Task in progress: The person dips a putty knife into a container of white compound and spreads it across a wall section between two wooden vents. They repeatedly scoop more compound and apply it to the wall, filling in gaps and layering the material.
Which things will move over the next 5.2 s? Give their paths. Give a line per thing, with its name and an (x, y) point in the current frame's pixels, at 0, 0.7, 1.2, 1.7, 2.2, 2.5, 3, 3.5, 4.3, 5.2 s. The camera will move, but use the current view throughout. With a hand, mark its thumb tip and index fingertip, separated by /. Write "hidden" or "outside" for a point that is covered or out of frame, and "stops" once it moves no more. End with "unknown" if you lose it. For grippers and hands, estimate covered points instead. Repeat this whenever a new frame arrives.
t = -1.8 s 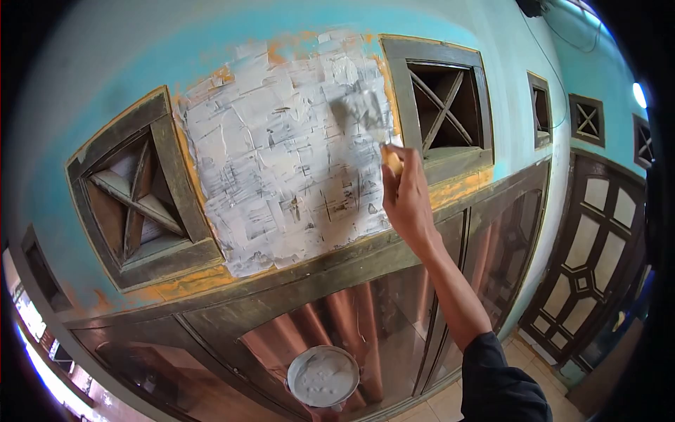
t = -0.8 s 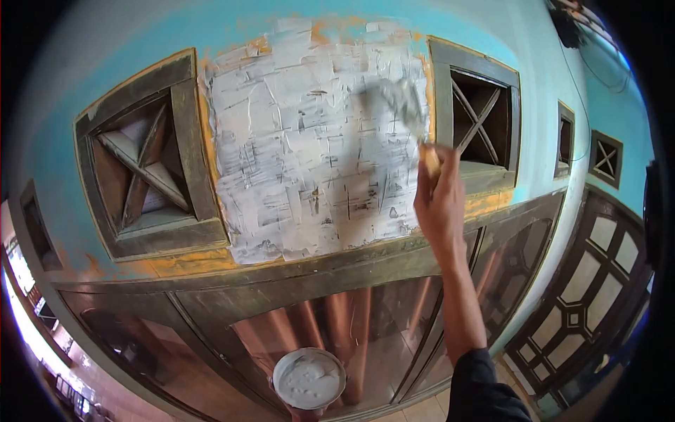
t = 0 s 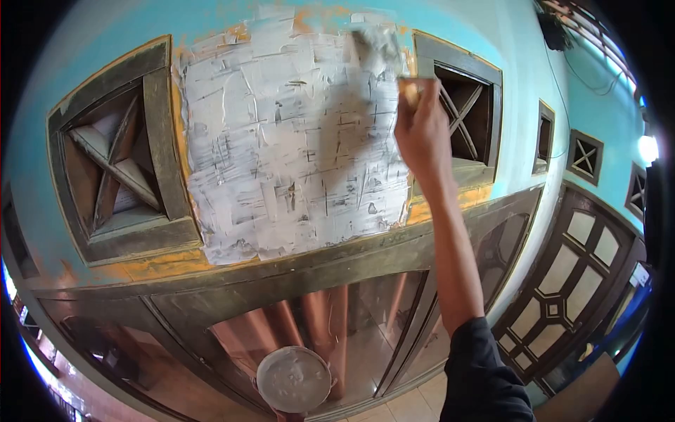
putty knife with wooden handle: (395, 68) (393, 117) (385, 78) (403, 88) (412, 126) (379, 117) (334, 335) (345, 348) (357, 341) (348, 357)
round tub of white compound: (293, 380) (288, 383) (287, 379) (289, 381) (288, 384) (293, 382) (300, 375) (305, 373) (306, 378) (305, 382)
left hand: (242, 388)/(261, 364) (259, 386)/(266, 362) (248, 385)/(266, 354) (256, 392)/(269, 366) (252, 395)/(268, 370) (252, 378)/(276, 354) (254, 385)/(275, 362) (259, 373)/(289, 351) (258, 376)/(293, 352) (261, 383)/(289, 359)
right hand: (404, 97)/(418, 83) (400, 152)/(410, 139) (391, 112)/(408, 99) (407, 125)/(423, 112) (414, 163)/(429, 148) (384, 155)/(398, 143) (360, 350)/(354, 336) (366, 353)/(355, 338) (379, 336)/(366, 328) (362, 348)/(346, 339)

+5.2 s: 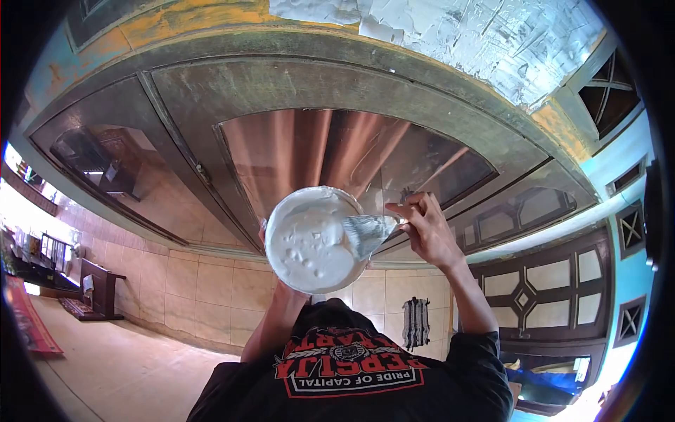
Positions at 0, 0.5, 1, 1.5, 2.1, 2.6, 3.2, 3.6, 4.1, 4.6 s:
putty knife with wooden handle: (381, 228) (411, 216) (394, 194) (378, 203) (387, 210) (393, 203) (401, 224) (408, 244) (415, 242) (388, 228)
round tub of white compound: (316, 239) (315, 242) (326, 245) (320, 247) (331, 253) (340, 255) (338, 253) (337, 252) (336, 250) (332, 235)
left hand: (261, 225)/(310, 202) (257, 228)/(306, 205) (271, 223)/(336, 207) (264, 230)/(317, 210) (279, 226)/(335, 215) (292, 225)/(356, 218) unknown
right hand: (400, 224)/(391, 204) (433, 217)/(420, 203) (428, 200)/(417, 187) (396, 218)/(384, 221) (401, 216)/(391, 211) (422, 211)/(414, 202) (434, 228)/(436, 224) (437, 242)/(442, 241) (436, 244)/(429, 238) (407, 250)/(409, 235)

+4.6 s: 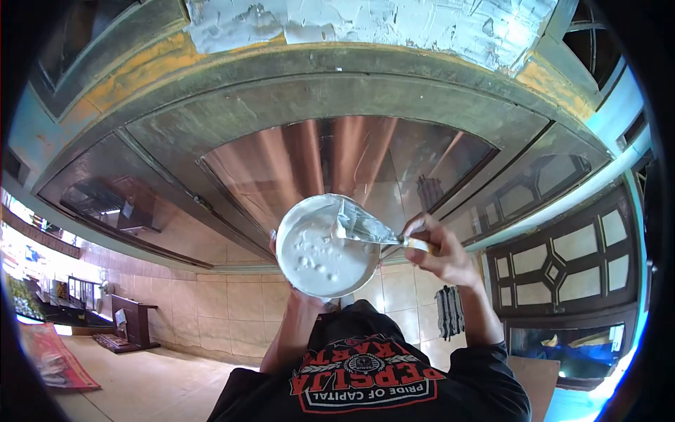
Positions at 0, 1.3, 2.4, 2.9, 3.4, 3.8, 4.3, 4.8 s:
putty knife with wooden handle: (380, 232) (406, 198) hidden outside outside (381, 41) (373, 48) (390, 35)
round tub of white compound: (328, 246) (340, 222) (296, 256) (295, 248) (291, 248) (289, 250) (290, 259) (286, 259)
left hand: (271, 238)/(308, 217) (289, 209)/(331, 191) (240, 244)/(291, 220) (246, 251)/(272, 225) (247, 263)/(258, 232) (252, 269)/(254, 234) (261, 280)/(253, 239) (251, 277)/(254, 237)
right hand: (402, 253)/(404, 236) (434, 212)/(419, 217) unknown

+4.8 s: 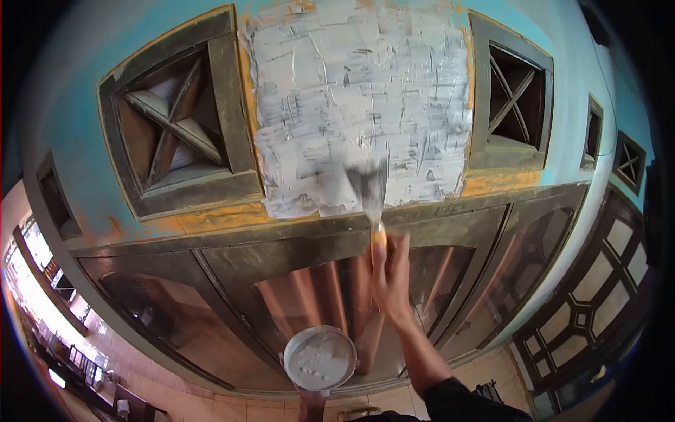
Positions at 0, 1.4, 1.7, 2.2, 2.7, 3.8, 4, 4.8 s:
putty knife with wooden handle: (373, 205) (368, 184) (377, 202) (376, 200) (372, 231) (379, 298) (377, 326) (392, 332)
round tub of white compound: (320, 359) (323, 350) (325, 352) (327, 349) (327, 352) (331, 351) (337, 355) (348, 358)
left hand: (292, 369)/(293, 344) (287, 355)/(313, 335) (288, 358)/(310, 336) (316, 375)/(313, 339) (285, 349)/(321, 329) (288, 349)/(319, 331) (293, 353)/(319, 334) (306, 349)/(341, 333)
right hand: (376, 240)/(378, 238) (375, 214)/(377, 212) (379, 233)/(379, 231) (382, 228)/(382, 230) (378, 257)/(376, 253) (393, 316)/(393, 309) (397, 329)/(400, 316) (407, 324)/(404, 317)

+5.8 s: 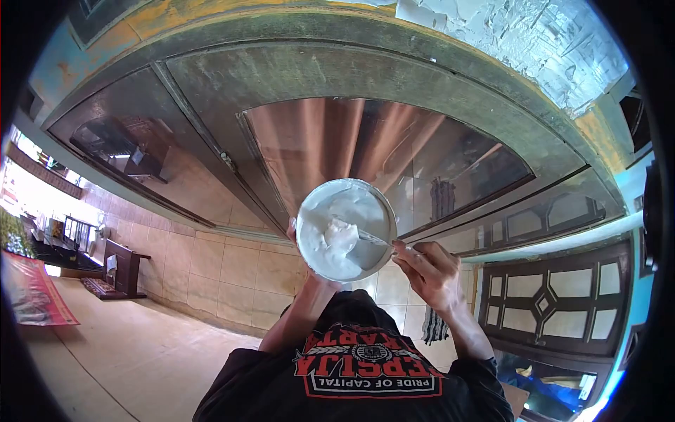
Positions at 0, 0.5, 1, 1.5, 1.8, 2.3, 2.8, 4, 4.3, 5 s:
putty knife with wooden handle: (374, 239) (405, 250) (375, 238) (380, 230) (390, 225) (388, 232) (385, 234) (386, 232) (382, 230) (390, 232)
right hand: (396, 261)/(393, 244) (425, 258)/(421, 237) (391, 265)/(395, 239) (401, 258)/(400, 235) (410, 256)/(417, 230) (412, 264)/(418, 255) (398, 267)/(407, 257) (404, 264)/(409, 248) stops

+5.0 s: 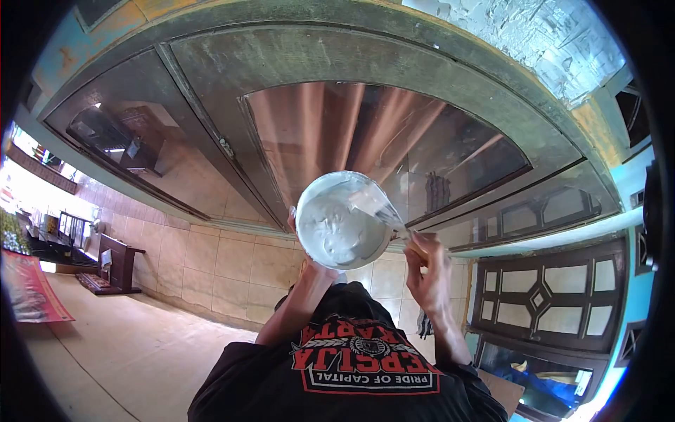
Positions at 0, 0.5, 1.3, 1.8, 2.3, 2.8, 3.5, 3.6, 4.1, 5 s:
putty knife with wooden handle: (390, 217) (392, 214) (387, 227) (386, 228) (389, 222) (411, 219) (419, 224) (429, 225) (384, 215) (392, 221)
left hand: (291, 211)/(330, 192) (291, 213)/(327, 193) (288, 215)/(328, 195) (289, 213)/(328, 191) (294, 207)/(337, 188) (292, 208)/(332, 188) (290, 205)/(331, 185) (296, 205)/(337, 188) (292, 208)/(345, 186) (288, 207)/(356, 182)
right hand: (406, 249)/(412, 232) (412, 248)/(417, 230) (415, 245)/(396, 251) (403, 267)/(411, 246) (396, 260)/(413, 241) (408, 255)/(427, 236) (417, 261)/(437, 246) (424, 262)/(443, 247) (401, 258)/(409, 241) (406, 257)/(419, 239)

